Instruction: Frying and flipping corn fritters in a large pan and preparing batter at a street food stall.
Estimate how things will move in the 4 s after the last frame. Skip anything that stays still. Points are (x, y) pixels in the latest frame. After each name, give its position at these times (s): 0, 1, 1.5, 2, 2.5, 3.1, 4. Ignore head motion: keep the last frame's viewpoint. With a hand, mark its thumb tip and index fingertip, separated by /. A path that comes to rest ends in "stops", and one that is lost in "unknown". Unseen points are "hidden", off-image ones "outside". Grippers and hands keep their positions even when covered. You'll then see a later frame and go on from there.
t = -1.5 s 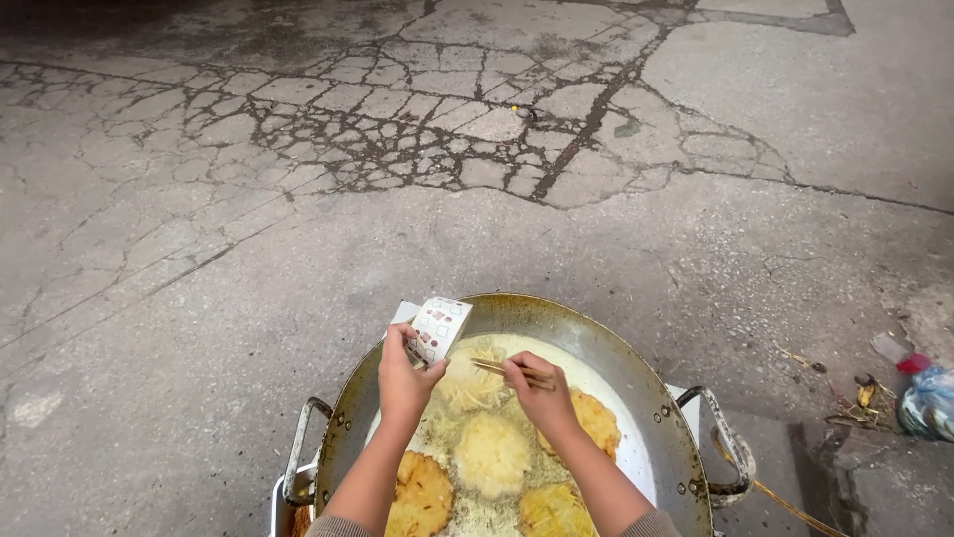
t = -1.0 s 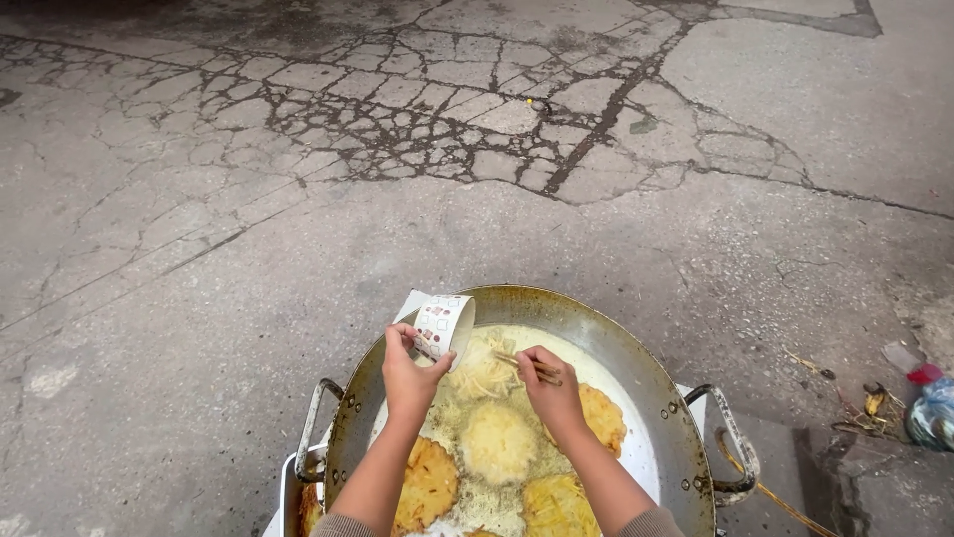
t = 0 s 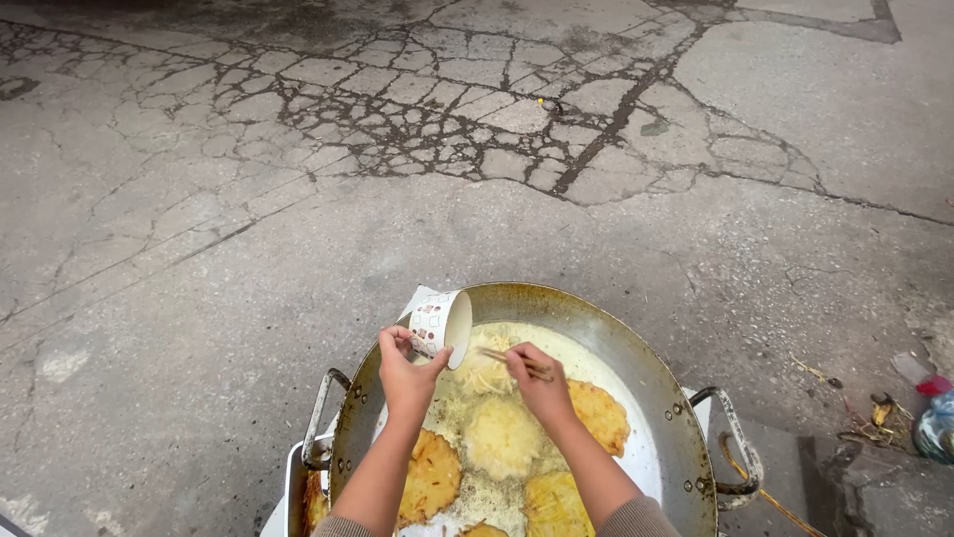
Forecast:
white patterned paper bowl: (441, 327) (452, 340) (424, 333) (467, 331) (458, 342) outside hidden
pair of wooden chopsticks: (516, 364) (532, 373) (558, 368) (534, 366) (561, 361) outside outside
left hand: (451, 354)/(410, 341) (457, 362)/(420, 354) (422, 354)/(385, 353) (470, 371)/(440, 344) (469, 372)/(428, 354) outside unknown
right hand: (511, 354)/(507, 360) (526, 369)/(523, 383) (570, 351)/(549, 363) (527, 357)/(520, 361) (568, 350)/(554, 353) outside outside

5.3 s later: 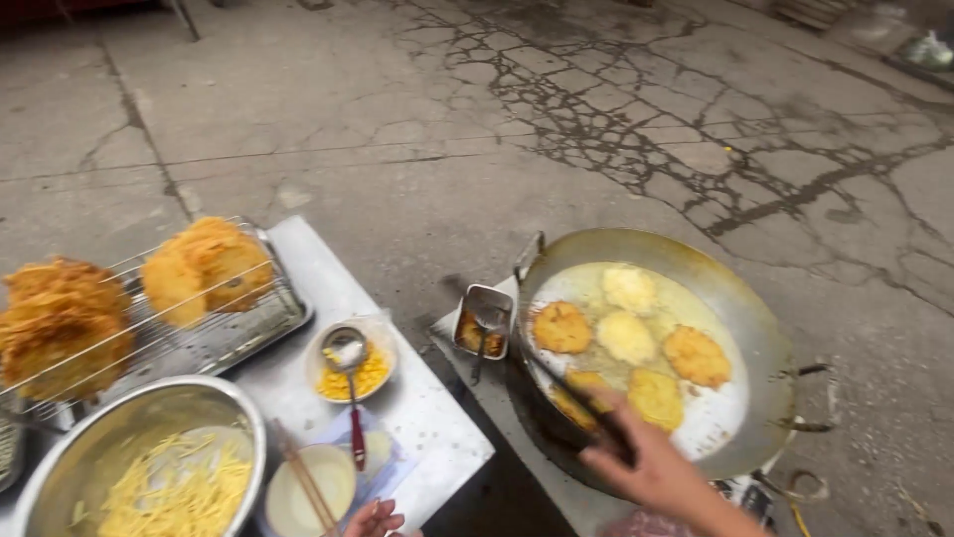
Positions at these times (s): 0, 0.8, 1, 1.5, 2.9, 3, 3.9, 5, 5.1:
metal tongs with black grips: (581, 403) (668, 358) (648, 364) (693, 445) (627, 423) (632, 407) (605, 360) (764, 428) (787, 421)
golden fritter: (560, 328) (570, 297) (566, 308) stops
left hand: (382, 513)/(382, 494) (540, 473)/(514, 446) (544, 461)/(519, 436) (536, 456)/(513, 428) (518, 454)/(500, 428) (509, 452)/(490, 427) (506, 433)/(489, 411) (514, 444)/(498, 424) (509, 442)/(493, 423)
right hand: (591, 458)/(583, 399) (683, 398)/(682, 366) (658, 393)/(660, 379) (763, 466)/(696, 435) (681, 466)/(640, 425) (673, 453)/(640, 407) (644, 415)/(621, 369) (793, 468)/(768, 427) (816, 471)/(790, 423)

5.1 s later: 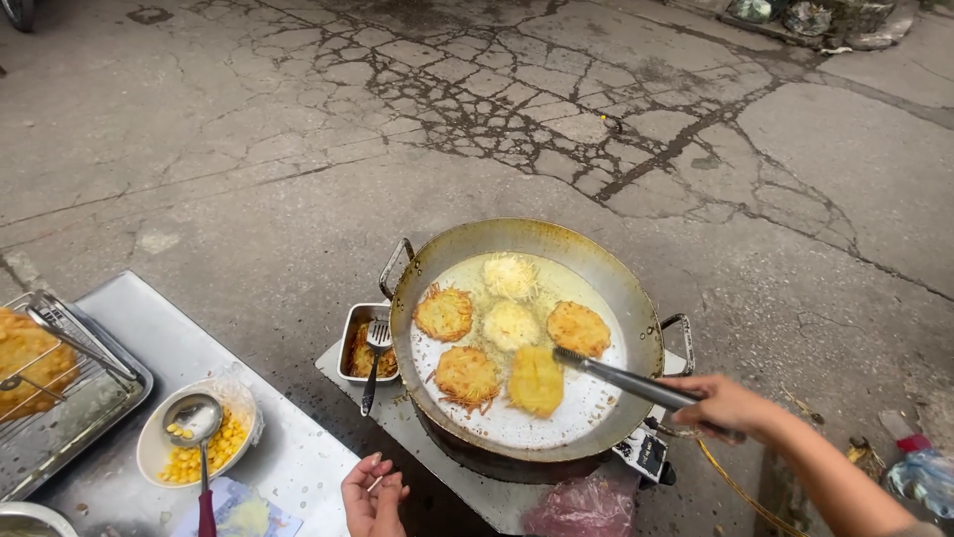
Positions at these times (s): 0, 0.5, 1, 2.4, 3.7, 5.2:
metal tongs with black grips: (644, 388) (590, 449) (592, 398) (637, 356) (508, 342) (452, 331)
golden fritter: (444, 313) (444, 313) (444, 313) (444, 313) (448, 314) (456, 293)
golden fritter with ragged edges: (467, 376) (467, 376) (467, 376) (467, 376) (467, 376) (449, 351)
smooth golden oval fritter: (578, 330) (578, 330) (578, 330) (591, 355) (581, 367) (581, 367)
left hand: (395, 478)/(378, 462) (411, 467)/(397, 449) (420, 468)/(402, 452) (438, 460)/(424, 444) (416, 460)/(421, 446) (416, 471)/(398, 454)
right hand: (677, 427)/(654, 384) (648, 487)/(607, 441) (636, 441)/(619, 405) (663, 390)/(658, 357) (544, 368)/(520, 337) (492, 351)/(464, 327)

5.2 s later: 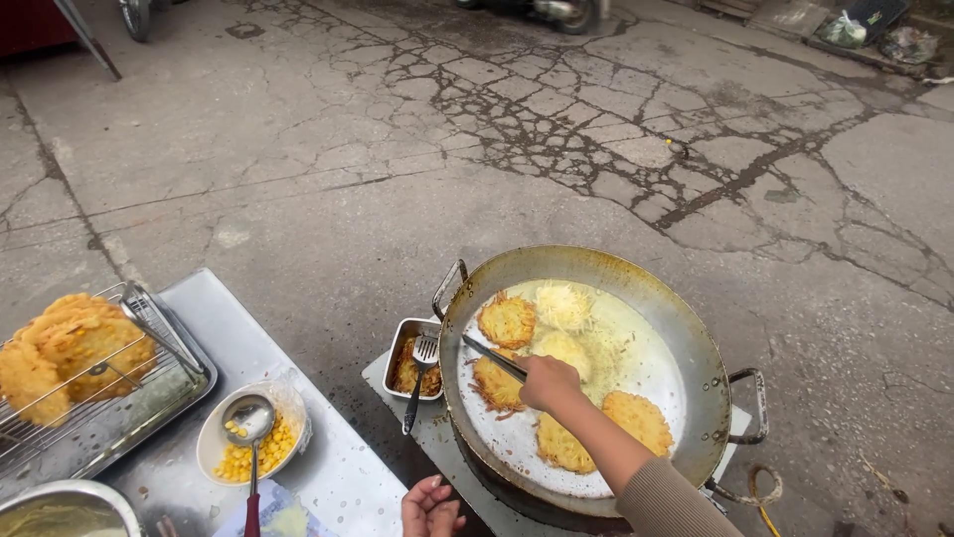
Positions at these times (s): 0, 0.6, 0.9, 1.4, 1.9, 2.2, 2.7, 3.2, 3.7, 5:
metal tongs with black grips: (504, 362) (589, 414) (609, 473) (511, 401) (723, 471) (690, 467) (645, 483) (646, 468) (649, 492) (654, 495)
smooth golden oval fritter: (638, 422) (638, 422) (638, 422) (638, 422) (635, 431) (621, 408) stops
left hand: (455, 503)/(438, 481) (485, 458)/(464, 432) (458, 478)/(439, 458) (454, 479)/(432, 463) (436, 497)/(410, 476) (460, 489)/(437, 466) (457, 495)/(441, 473) (460, 494)/(443, 474) (448, 500)/(434, 478) (449, 509)/(435, 485)
right hand: (544, 390)/(516, 359) (630, 455)/(607, 408) (657, 525)/(628, 468) (556, 452)/(530, 401) (751, 517)/(758, 476) (728, 524)/(714, 469) (723, 510)/(657, 475) (709, 509)/(667, 462) (750, 518)/(663, 480) (743, 533)/(663, 486)

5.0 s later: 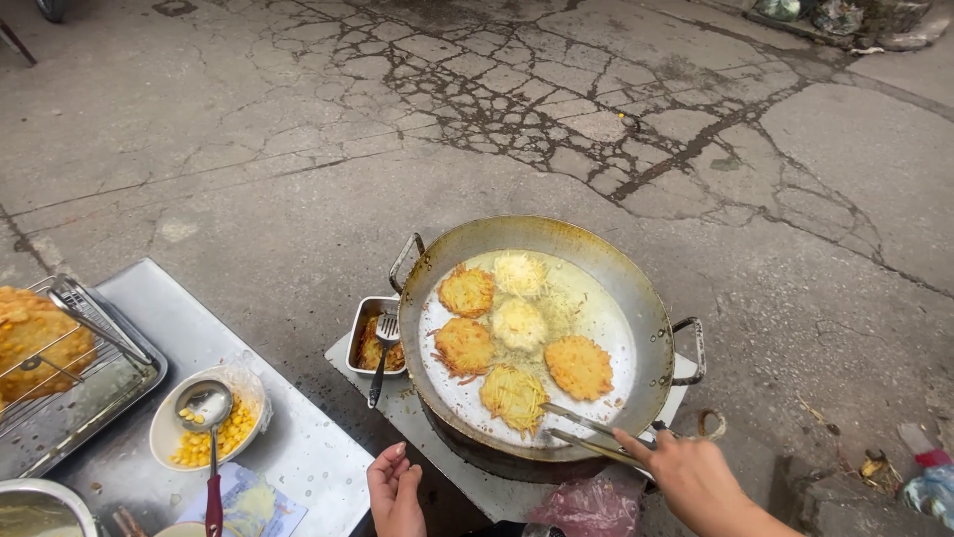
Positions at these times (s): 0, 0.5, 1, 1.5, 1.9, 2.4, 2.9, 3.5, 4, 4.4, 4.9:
metal tongs with black grips: (608, 439) (583, 440) (576, 426) (584, 386) (225, 488) outside stops
long metal batter ladle: hidden hidden hidden hidden hidden hidden outside outside outside outside (462, 416)
left hand: (415, 470)/(400, 449) (415, 471)/(400, 452) (418, 474)/(404, 455) (416, 473)/(399, 457) outside unknown
right hand: (684, 461)/(614, 428) (653, 464)/(593, 434) (635, 459)/(601, 417) (611, 428)/(610, 387) outside/(255, 483) outside outside outside outside outside (544, 405)/(528, 395)

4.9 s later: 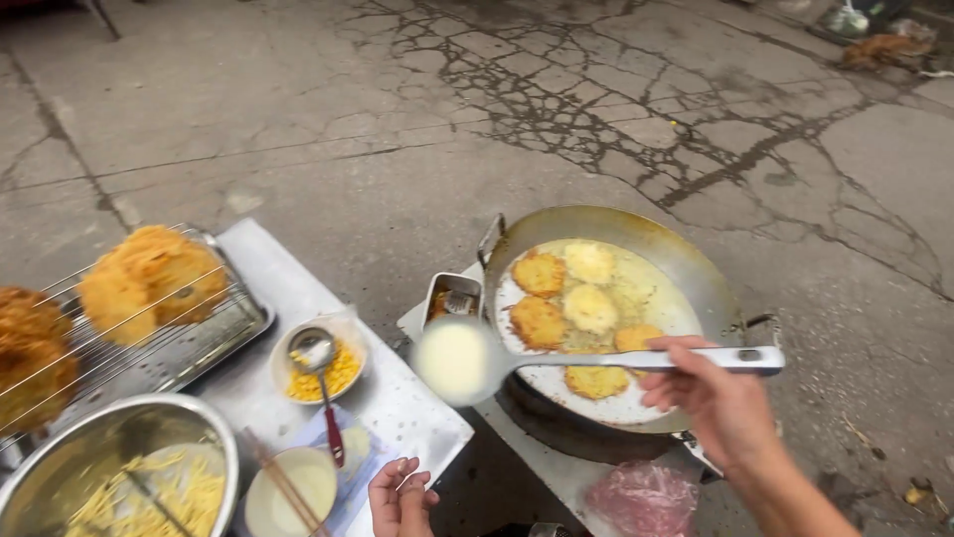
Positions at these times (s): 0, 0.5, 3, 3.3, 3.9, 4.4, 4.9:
metal tongs with black grips: (161, 504) hidden (161, 481) (634, 388) (666, 409) (669, 384) (653, 350)
long metal batter ladle: (581, 361) (684, 346) hidden hidden hidden hidden hidden
left hand: (415, 482)/(404, 467) (458, 462)/(446, 449) outside/(396, 530) (478, 501)/(474, 479) (552, 463)/(549, 447) (544, 447)/(545, 430) (532, 451)/(530, 437)
right hand: (665, 354)/(646, 346) (730, 351)/(722, 344) (254, 517)/(225, 462) (684, 427)/(652, 383) (717, 440)/(682, 402) (732, 416)/(686, 383) (709, 363)/(662, 347)

